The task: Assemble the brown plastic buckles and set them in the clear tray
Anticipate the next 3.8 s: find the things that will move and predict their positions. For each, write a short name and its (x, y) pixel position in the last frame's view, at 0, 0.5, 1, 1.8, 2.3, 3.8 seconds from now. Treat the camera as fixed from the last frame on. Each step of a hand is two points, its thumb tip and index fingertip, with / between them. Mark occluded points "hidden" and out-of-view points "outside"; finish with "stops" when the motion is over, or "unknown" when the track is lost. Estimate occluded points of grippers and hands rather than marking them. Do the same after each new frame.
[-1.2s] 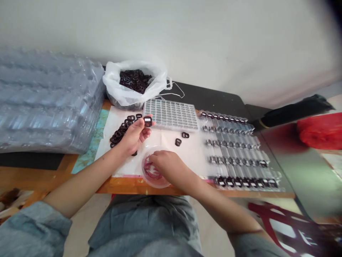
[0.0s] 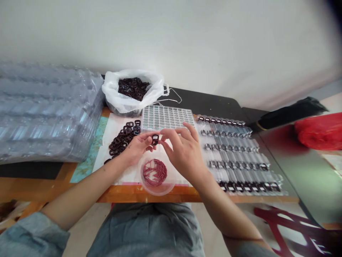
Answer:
right hand: (165, 139)/(160, 136) (163, 137)/(155, 134) (162, 136)/(152, 130) (165, 137)/(153, 130) (165, 137)/(154, 129) (170, 137)/(158, 134)

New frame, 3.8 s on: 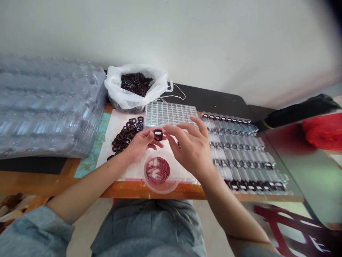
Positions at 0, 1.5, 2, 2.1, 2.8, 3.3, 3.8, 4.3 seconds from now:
brown plastic buckle: (158, 135) (157, 134) (161, 140) stops
left hand: (154, 132)/(163, 131) (154, 132)/(161, 129) (160, 144)/(164, 132) (161, 145)/(164, 133) (162, 149)/(162, 133) (164, 150)/(163, 133) (162, 147)/(164, 133) (162, 148)/(163, 133)
right hand: (175, 134)/(163, 131) (172, 139)/(158, 131) (166, 142)/(160, 129) (164, 142)/(155, 131) (162, 142)/(153, 133) stops

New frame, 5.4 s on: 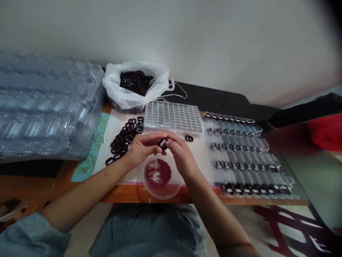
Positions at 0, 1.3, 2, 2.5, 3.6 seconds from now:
brown plastic buckle: (163, 143) (219, 130) (212, 129) stops
left hand: (165, 151)/(165, 136) (152, 124)/(156, 129) (148, 125)/(152, 129) (117, 118)/(120, 122) (162, 138)/(163, 141)
right hand: (164, 142)/(152, 138) (221, 133)/(218, 133) (221, 134)/(216, 131) (153, 142)/(147, 140) (161, 142)/(156, 143)

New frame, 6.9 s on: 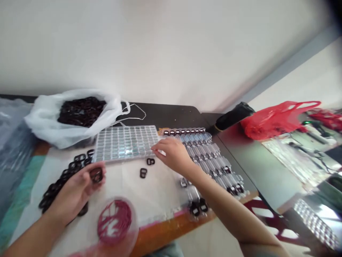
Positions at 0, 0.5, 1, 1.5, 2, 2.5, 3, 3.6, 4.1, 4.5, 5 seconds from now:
right hand: (154, 152)/(152, 152) (139, 183)/(137, 179) (115, 199)/(114, 199) (144, 128)/(142, 128) (134, 133)/(132, 133) (97, 178)/(90, 180) (94, 175)/(89, 176) (110, 185)/(91, 177) (141, 181)/(137, 179) (111, 230)/(104, 232) (109, 222)/(104, 227)

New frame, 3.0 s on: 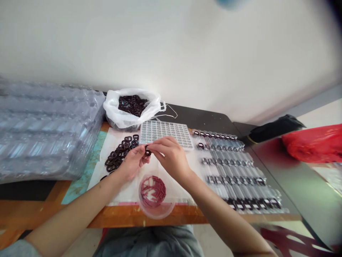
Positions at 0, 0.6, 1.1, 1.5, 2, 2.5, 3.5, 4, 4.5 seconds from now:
brown plastic buckle: (148, 151) (148, 149) (146, 147) (148, 149) (148, 149) (154, 159) stops
left hand: (145, 147)/(151, 147) (145, 146)/(150, 145) (143, 144)/(149, 142) (144, 145)/(151, 143) (145, 145)/(152, 144) (149, 155)/(158, 151) stops
right hand: (151, 148)/(147, 149) (160, 158)/(147, 149) (177, 166)/(173, 164) (155, 194)/(150, 193) (154, 187)/(150, 189) (161, 159)/(158, 158) (159, 158)/(156, 158) (164, 162)/(158, 158) (164, 160)/(157, 155)

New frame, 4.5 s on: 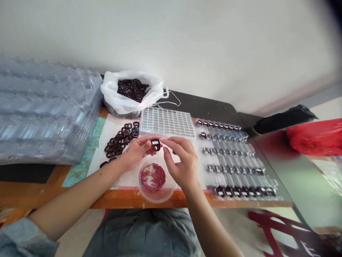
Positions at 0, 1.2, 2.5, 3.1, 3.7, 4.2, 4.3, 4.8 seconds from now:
brown plastic buckle: (156, 145) (215, 135) (210, 135) stops
brown plastic buckle: hidden hidden hidden hidden (140, 142) (145, 132) stops
left hand: (150, 141)/(159, 138) (143, 128)/(151, 132) (121, 120)/(124, 128) (110, 120)/(112, 125) (125, 122)/(127, 126) (145, 133)/(148, 128) (144, 131)/(148, 128) (143, 129)/(149, 129)
right hand: (166, 148)/(158, 142) (221, 140)/(217, 139) (154, 158)/(151, 154) (128, 159)/(130, 157) (144, 141)/(141, 140) (157, 125)/(155, 120) (168, 115)/(166, 116) (177, 110)/(174, 112)

